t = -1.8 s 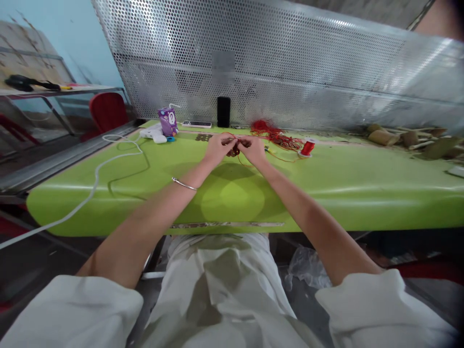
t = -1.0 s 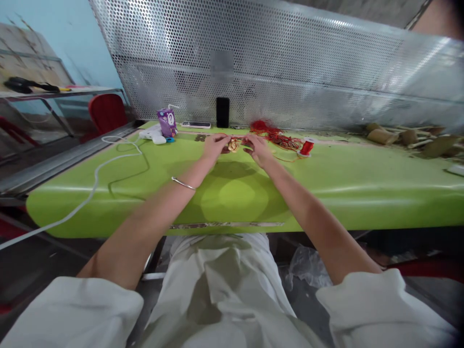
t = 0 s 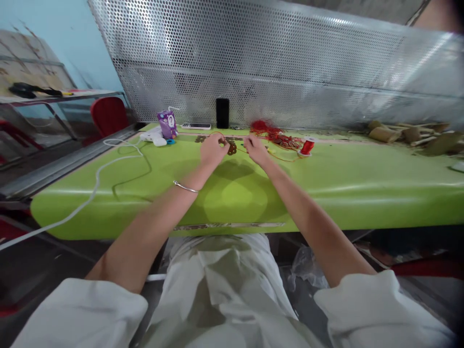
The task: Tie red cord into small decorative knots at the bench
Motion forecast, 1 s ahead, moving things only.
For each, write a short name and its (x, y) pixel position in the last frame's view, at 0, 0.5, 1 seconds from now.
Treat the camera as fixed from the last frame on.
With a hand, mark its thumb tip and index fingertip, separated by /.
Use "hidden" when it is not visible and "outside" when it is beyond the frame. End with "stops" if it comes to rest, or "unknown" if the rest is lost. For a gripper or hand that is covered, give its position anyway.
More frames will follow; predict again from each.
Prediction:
gold flower-shaped charm on red cord: (231, 148) (235, 156) (235, 154)
left hand: (226, 144)/(225, 145) (230, 152)/(228, 157) (229, 149)/(227, 156)

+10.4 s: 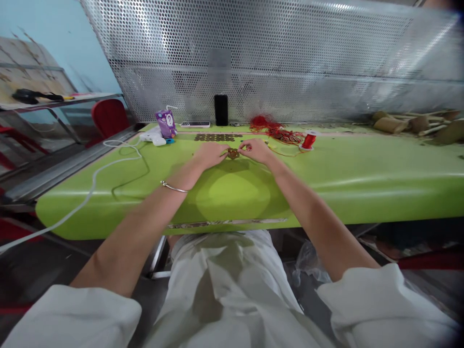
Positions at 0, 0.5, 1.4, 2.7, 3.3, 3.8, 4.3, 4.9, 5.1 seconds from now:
gold flower-shaped charm on red cord: (233, 154) (233, 153) (233, 150) (234, 142) (233, 143) (233, 143) (235, 145) (232, 149) (232, 149)
left hand: (228, 153)/(229, 151) (228, 156)/(229, 150) (226, 149)/(224, 153) (228, 145)/(231, 145) (227, 145)/(230, 146) (228, 144)/(229, 148) (231, 145)/(230, 150) stops

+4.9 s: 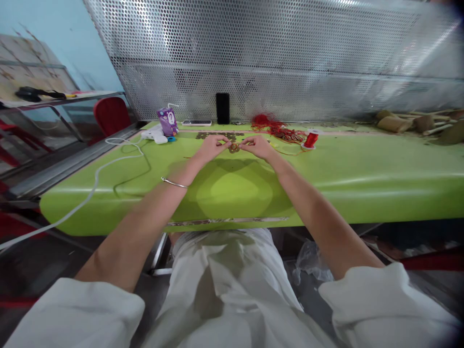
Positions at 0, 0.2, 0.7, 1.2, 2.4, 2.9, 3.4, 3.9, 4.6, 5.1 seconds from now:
gold flower-shaped charm on red cord: (233, 148) (233, 148) (236, 142) (235, 143) (236, 145) (232, 143) (234, 140) (240, 136) (244, 133) (239, 146)
left hand: (233, 144)/(231, 147) (233, 142)/(231, 147) (234, 150)/(231, 151) (235, 150)/(233, 150) (231, 144)/(230, 146) (225, 141)/(224, 143) (220, 139)/(218, 141) (210, 134)/(210, 139) (199, 131)/(198, 133) (199, 132)/(200, 131)
right hand: (237, 146)/(239, 149) (236, 146)/(239, 149) (239, 143)/(240, 146) (236, 143)/(239, 147) (242, 143)/(243, 146) (249, 140)/(250, 140) (259, 135)/(259, 137) unknown

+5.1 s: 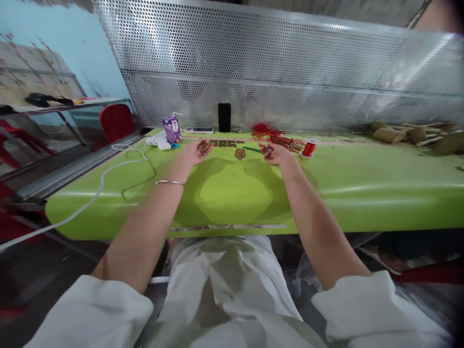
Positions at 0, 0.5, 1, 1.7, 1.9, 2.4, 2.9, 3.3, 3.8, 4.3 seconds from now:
gold flower-shaped charm on red cord: (240, 154) (239, 157) (241, 159) (241, 153) (240, 151) (239, 142) (243, 146) (241, 147) (237, 159) (237, 160)
left hand: (202, 140)/(204, 138) (207, 142)/(206, 143) (214, 147)/(212, 148) (212, 138)/(207, 139) (203, 131)/(199, 133) (198, 130)/(196, 133) (208, 134)/(206, 138) (213, 139)/(213, 137) (219, 145)/(222, 142) (227, 152)/(228, 154)

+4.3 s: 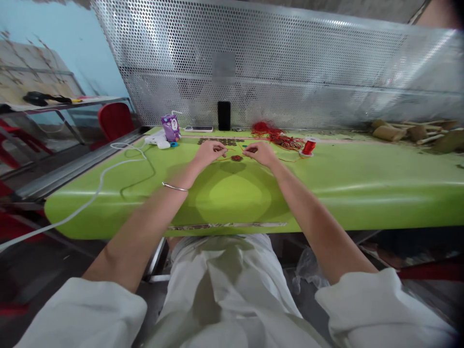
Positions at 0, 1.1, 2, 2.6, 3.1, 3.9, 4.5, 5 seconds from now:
left hand: (226, 151)/(228, 153) (215, 144)/(217, 147) (214, 147)/(216, 142) (227, 161)/(231, 162) (230, 159)/(232, 159) (228, 155)/(228, 156) (228, 154)/(228, 153) (226, 158)/(231, 159)
right hand: (242, 154)/(244, 155) (256, 139)/(255, 144) (261, 140)/(259, 133) (239, 161)/(237, 162) (238, 158)/(237, 159) (240, 155)/(234, 153) stops

